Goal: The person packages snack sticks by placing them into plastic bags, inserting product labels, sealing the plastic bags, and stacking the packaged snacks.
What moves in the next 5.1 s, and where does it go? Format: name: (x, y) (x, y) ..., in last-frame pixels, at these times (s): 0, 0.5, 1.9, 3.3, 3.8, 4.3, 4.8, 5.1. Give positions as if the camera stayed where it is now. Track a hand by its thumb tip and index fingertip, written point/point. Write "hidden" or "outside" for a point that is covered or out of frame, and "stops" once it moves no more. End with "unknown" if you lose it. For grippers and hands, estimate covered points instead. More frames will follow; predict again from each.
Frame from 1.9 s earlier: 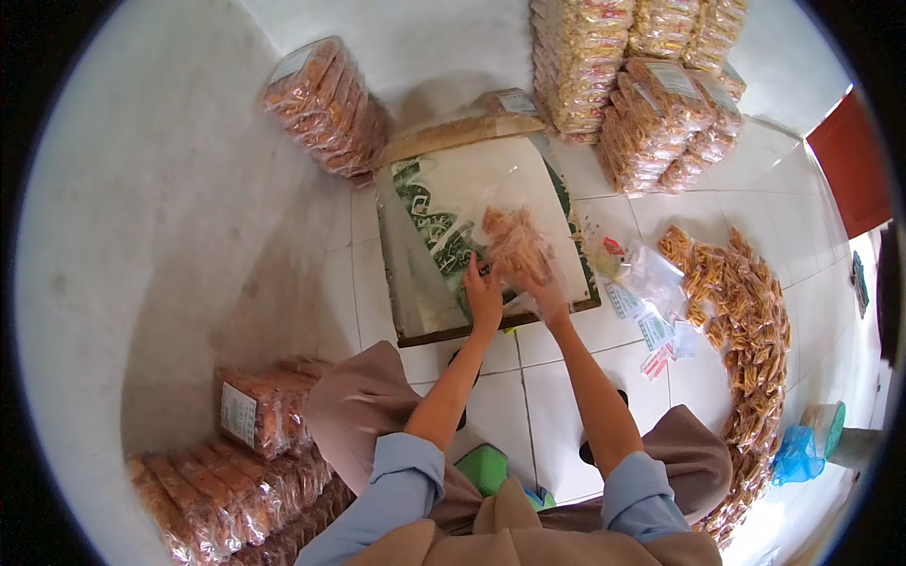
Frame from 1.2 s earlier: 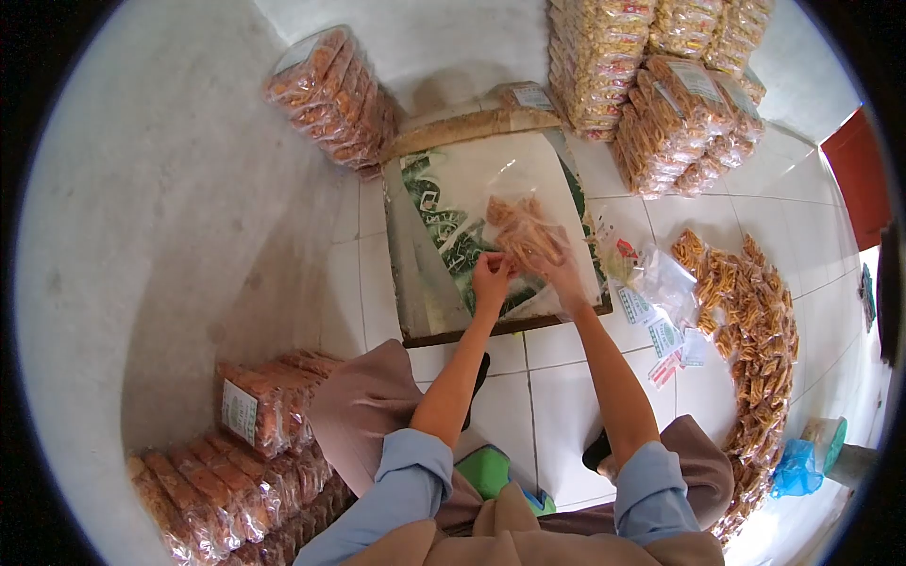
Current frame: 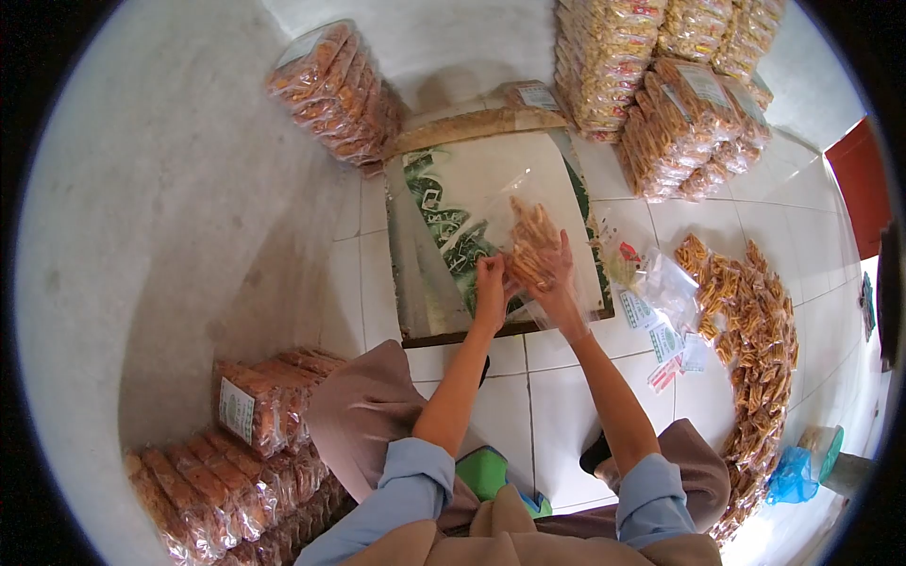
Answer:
clear plastic bag of snack stick packets: (532, 243) (528, 240) (514, 243) (513, 244) (504, 238) (505, 234) (513, 237) (514, 235)
left hand: (501, 254)/(502, 258) (513, 266)/(491, 253) (467, 236)/(455, 231) (503, 243)/(479, 221) (496, 235)/(483, 221) (516, 230)/(484, 224) (523, 231)/(477, 209) (524, 231)/(476, 206)
right hand: (526, 282)/(537, 248) (521, 285)/(532, 246) (509, 279)/(515, 246) (535, 269)/(546, 231) (523, 247)/(521, 213) (524, 240)/(523, 208) (530, 251)/(533, 225) (531, 250)/(532, 230)

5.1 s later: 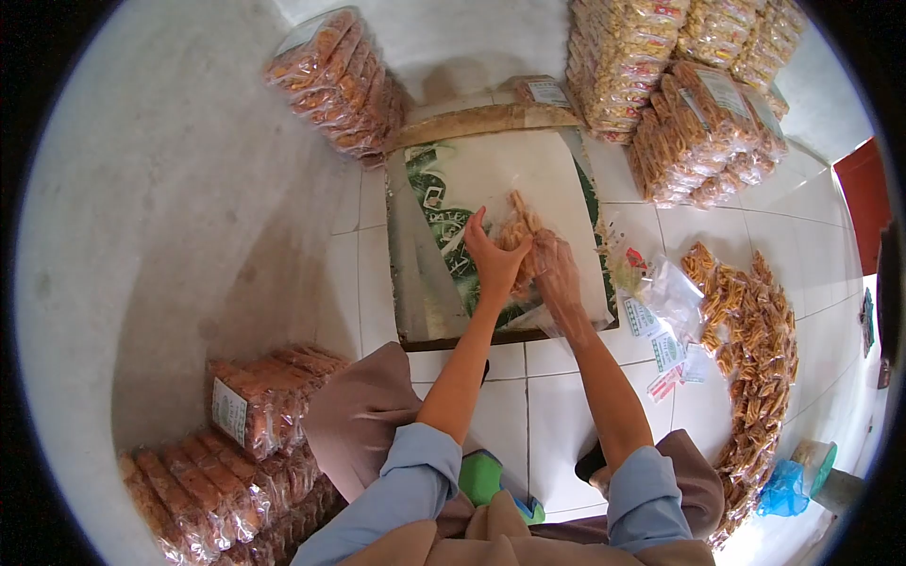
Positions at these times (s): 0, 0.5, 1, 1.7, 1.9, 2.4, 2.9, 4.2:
clear plastic bag of snack stick packets: (520, 239) (522, 239) (520, 237) (522, 231) (524, 228) (524, 218) hidden (524, 219)
left hand: (531, 236)/(481, 208) (518, 242)/(479, 214) (519, 241)/(482, 210) (510, 233)/(484, 205) (510, 230)/(480, 202) (512, 224)/(480, 201) unknown
right hand: (536, 256)/(539, 235) (545, 253)/(550, 232) (546, 250)/(537, 236) (531, 260)/(516, 236) (537, 256)/(530, 224) (520, 258)/(550, 206) (556, 282)/(564, 246) (757, 560)/(764, 553)

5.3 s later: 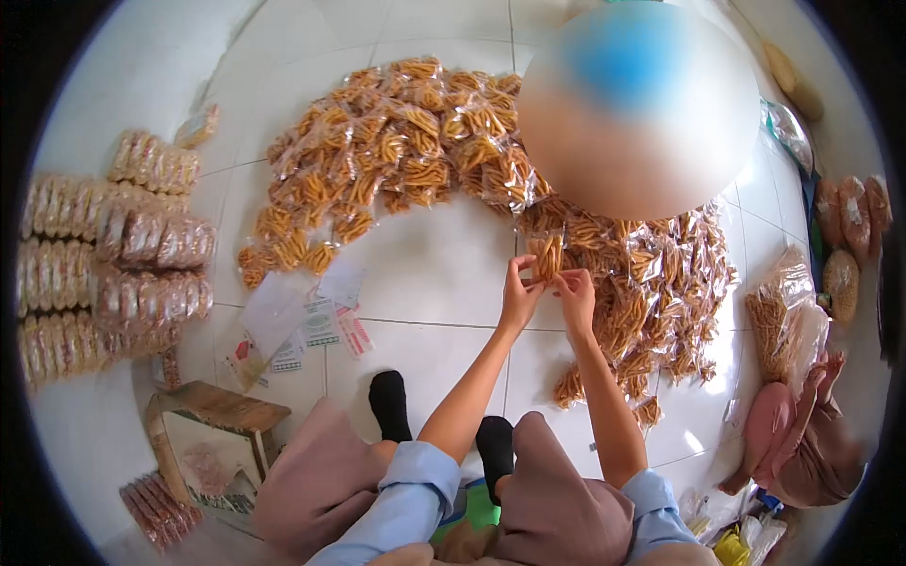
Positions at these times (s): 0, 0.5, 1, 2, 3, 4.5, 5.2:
small packet of orange snack sticks: (546, 258) (418, 280) (147, 449) (262, 442) (229, 508) (221, 502) (219, 503)
left hand: (547, 280)/(533, 256) (406, 334)/(370, 270) (168, 491)/(156, 454) (248, 495)/(233, 507) (229, 507)/(224, 501) (212, 499)/(213, 493) (228, 501)/(220, 504)
right hand: (557, 273)/(562, 273) (467, 311)/(475, 301) (181, 465)/(180, 437) (260, 449)/(264, 432) (237, 505)/(224, 502) (228, 500)/(218, 498) (230, 501)/(217, 500)

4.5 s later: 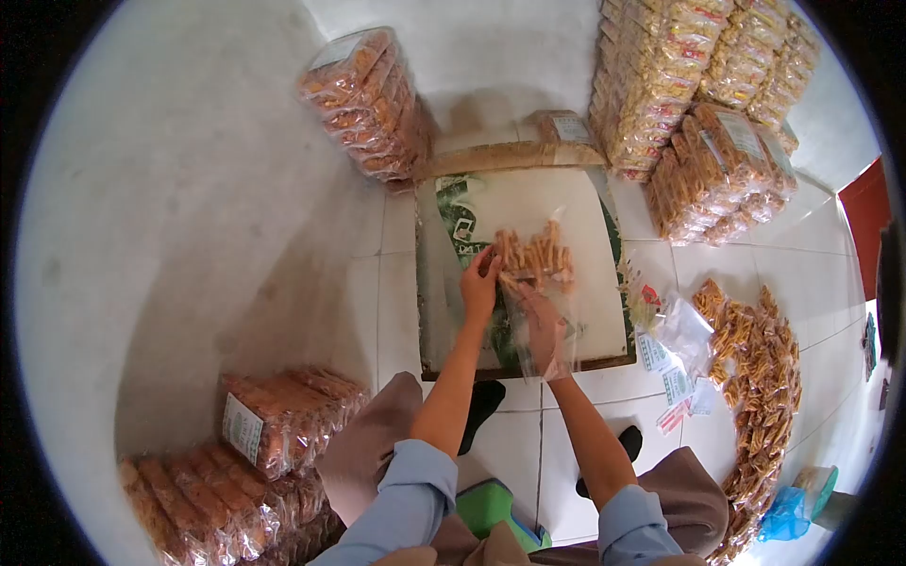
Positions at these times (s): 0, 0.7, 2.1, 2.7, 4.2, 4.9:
clear plastic bag of snack stick packets: (537, 262) (529, 265) (541, 274) (537, 274) (540, 289) (537, 284)
left hand: (499, 257)/(491, 248) (501, 287)/(485, 265) (523, 255)/(516, 241) (546, 229)/(537, 217) (571, 258)/(571, 245) (542, 246)/(528, 238)
right hand: (527, 306)/(525, 286) (518, 302)/(516, 279) (548, 312)/(553, 294) (584, 306)/(591, 279) (566, 301)/(569, 272) (574, 280)/(574, 279)

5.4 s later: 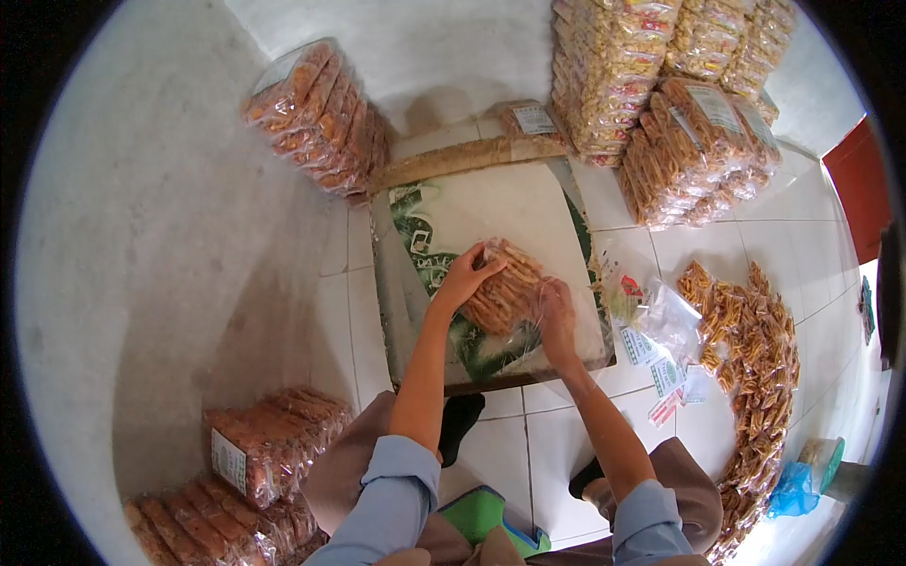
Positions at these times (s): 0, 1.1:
right hand: (535, 296)/(540, 287) (537, 296)/(537, 269)

